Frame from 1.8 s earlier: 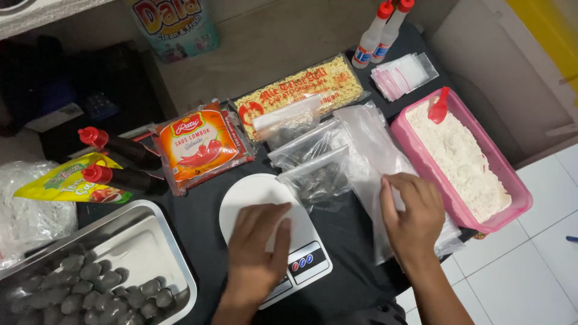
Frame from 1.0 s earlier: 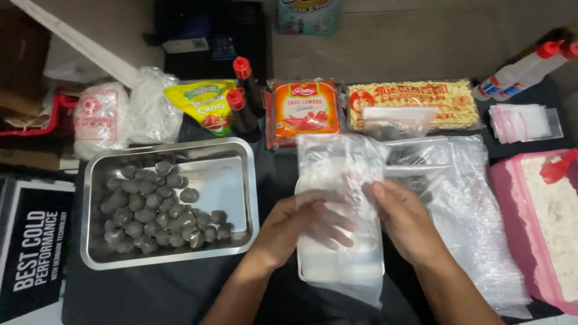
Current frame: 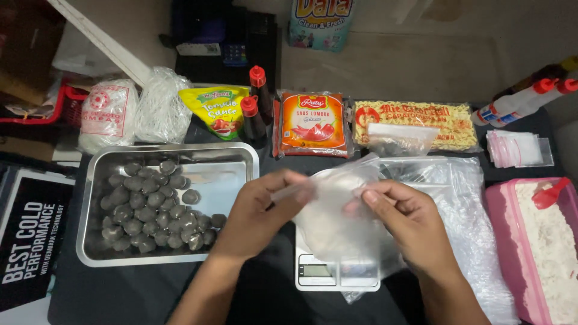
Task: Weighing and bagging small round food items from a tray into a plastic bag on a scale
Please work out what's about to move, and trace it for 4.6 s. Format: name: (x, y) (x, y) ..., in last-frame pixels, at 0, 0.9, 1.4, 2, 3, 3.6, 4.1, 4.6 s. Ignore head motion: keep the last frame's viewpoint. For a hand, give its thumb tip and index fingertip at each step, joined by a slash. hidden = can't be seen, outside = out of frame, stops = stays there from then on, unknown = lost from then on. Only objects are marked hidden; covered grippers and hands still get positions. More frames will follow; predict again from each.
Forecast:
clear plastic bag: (341, 221) (336, 212) (352, 211) (363, 211) (362, 201) (333, 201) (329, 208) (330, 207)
left hand: (311, 192)/(316, 195) (275, 164)/(271, 169) (270, 177)/(271, 175) (293, 206)/(293, 181) (298, 210)/(303, 202) (365, 259)/(369, 259) (336, 252)/(339, 258) (326, 241)/(312, 252)
right hand: (367, 195)/(355, 194) (415, 247)/(417, 246) (448, 237)/(453, 210) (466, 201)/(463, 199) (428, 248)/(428, 246) (365, 261)/(363, 252) (402, 235)/(398, 240) (409, 236)/(388, 260)

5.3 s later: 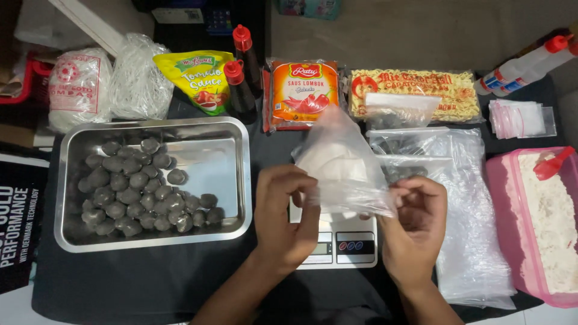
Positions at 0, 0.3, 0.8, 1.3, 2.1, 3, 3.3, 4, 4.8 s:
clear plastic bag: (341, 167) (340, 160) (333, 159) (332, 154) (322, 180) (328, 167) (332, 164) (359, 177) (339, 170)
left hand: (313, 190)/(314, 184) (316, 186)/(306, 192) (314, 184)/(317, 189) (313, 175)/(296, 176) (307, 217)/(309, 214) (314, 199)/(320, 194) (319, 193)/(312, 197) (318, 243)/(358, 217) (303, 196)/(311, 182)
right hand: (379, 198)/(402, 187) (401, 198)/(398, 206) (364, 189)/(375, 212) (382, 184)/(392, 195) (357, 215)/(354, 214) (369, 205)/(386, 197) (381, 192)/(398, 193) (392, 189)/(389, 141) (369, 207)/(392, 195)

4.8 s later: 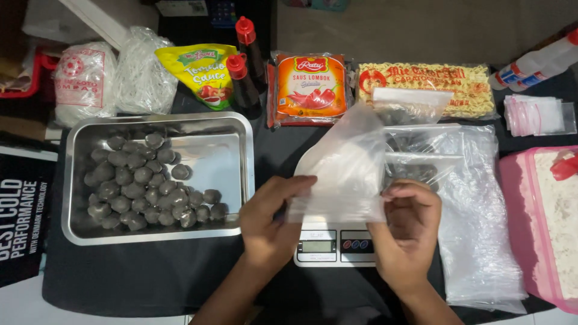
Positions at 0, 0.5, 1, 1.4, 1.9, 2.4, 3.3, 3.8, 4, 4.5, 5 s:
clear plastic bag: (343, 169) (349, 169) (331, 193) (333, 203) (335, 192) (335, 163) (351, 142) (340, 164) (328, 171) (345, 176) (340, 181)
left hand: (305, 195)/(313, 182) (309, 207)/(301, 196) (304, 199)/(305, 199) (298, 205)/(293, 199) (318, 235)/(324, 213) (297, 213)/(327, 208) (298, 202)/(311, 195) (313, 212)/(305, 214) (308, 204)/(318, 193) (301, 208)/(330, 203) (306, 198)/(302, 206)
right hand: (373, 207)/(397, 196) (369, 213)/(394, 207) (358, 230)/(357, 231) (386, 219)/(379, 235) (350, 246)/(368, 236) (396, 203)/(404, 202) (400, 215)/(421, 154) (373, 203)/(387, 206) (363, 203)/(374, 194) (377, 207)/(385, 221) (380, 203)/(397, 214)

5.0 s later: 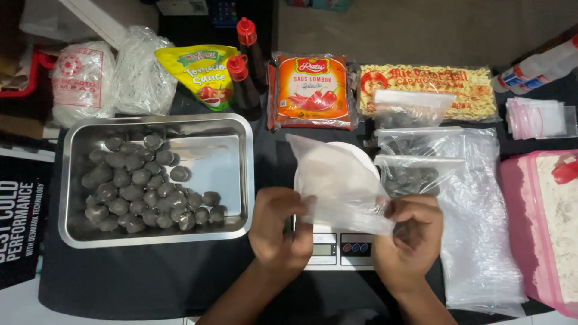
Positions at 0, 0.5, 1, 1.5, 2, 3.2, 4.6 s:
clear plastic bag: (341, 185) (335, 187) (324, 196) (348, 181) (334, 178) (346, 203) (365, 214)
left hand: (307, 203)/(303, 211) (299, 201)/(305, 193) (307, 195)/(290, 218) (322, 209)/(310, 214) (323, 214)/(326, 207) (319, 201)/(321, 198) (338, 262)/(333, 232)
right hand: (382, 208)/(398, 219) (366, 216)/(377, 214) (332, 241)/(349, 206) (362, 229)/(384, 171) (373, 209)/(387, 203) (372, 224)/(364, 216) (412, 220)/(396, 235)

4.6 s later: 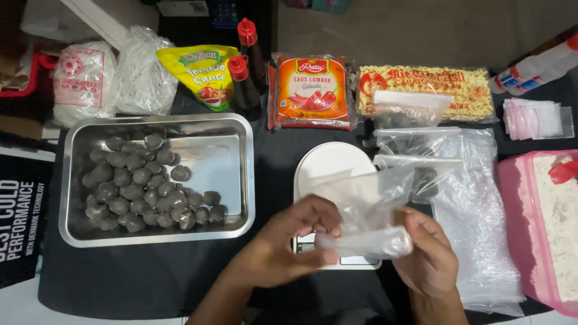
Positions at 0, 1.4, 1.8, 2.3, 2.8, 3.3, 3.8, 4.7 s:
clear plastic bag: (366, 212) (350, 195) (351, 197) (347, 192) (347, 196) (349, 195) (353, 196) (353, 190)
left hand: (339, 258)/(335, 230) (321, 224)/(347, 203) (310, 225)/(343, 199) (314, 221)/(342, 196) (315, 218)/(342, 197) (315, 217)/(339, 195) (327, 211)/(333, 180) (324, 213)/(329, 180)
right hand: (412, 218)/(396, 233) (380, 224)/(368, 197) (385, 220)/(373, 193) (377, 213)/(366, 190) (379, 214)/(367, 191) (383, 217)/(370, 190) (378, 231)/(374, 190) (387, 222)/(384, 183)

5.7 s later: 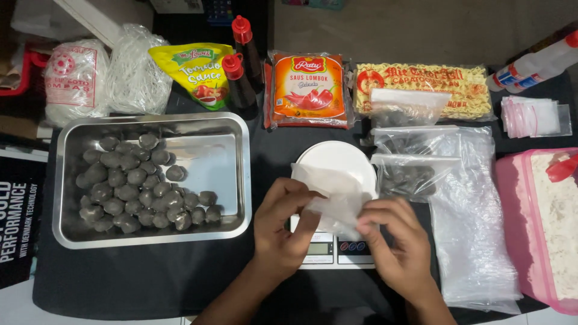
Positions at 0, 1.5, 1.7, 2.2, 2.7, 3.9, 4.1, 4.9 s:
clear plastic bag: (331, 199) (343, 223) (344, 227) (345, 229) (346, 223) (344, 205) (334, 196) (338, 198)
left hand: (315, 206)/(320, 199) (309, 219)/(313, 228) (310, 220)/(317, 234) (329, 248)/(318, 250) (322, 233)/(318, 234) (317, 225)/(332, 218) (323, 208)/(304, 218) (334, 224)/(322, 205)
right hand: (361, 226)/(359, 223) (371, 238)/(365, 247) (378, 234)/(374, 251) (384, 251)/(389, 265) (375, 240)/(371, 254) (372, 220)/(378, 209) (369, 217)/(371, 206) (355, 222)/(366, 205)

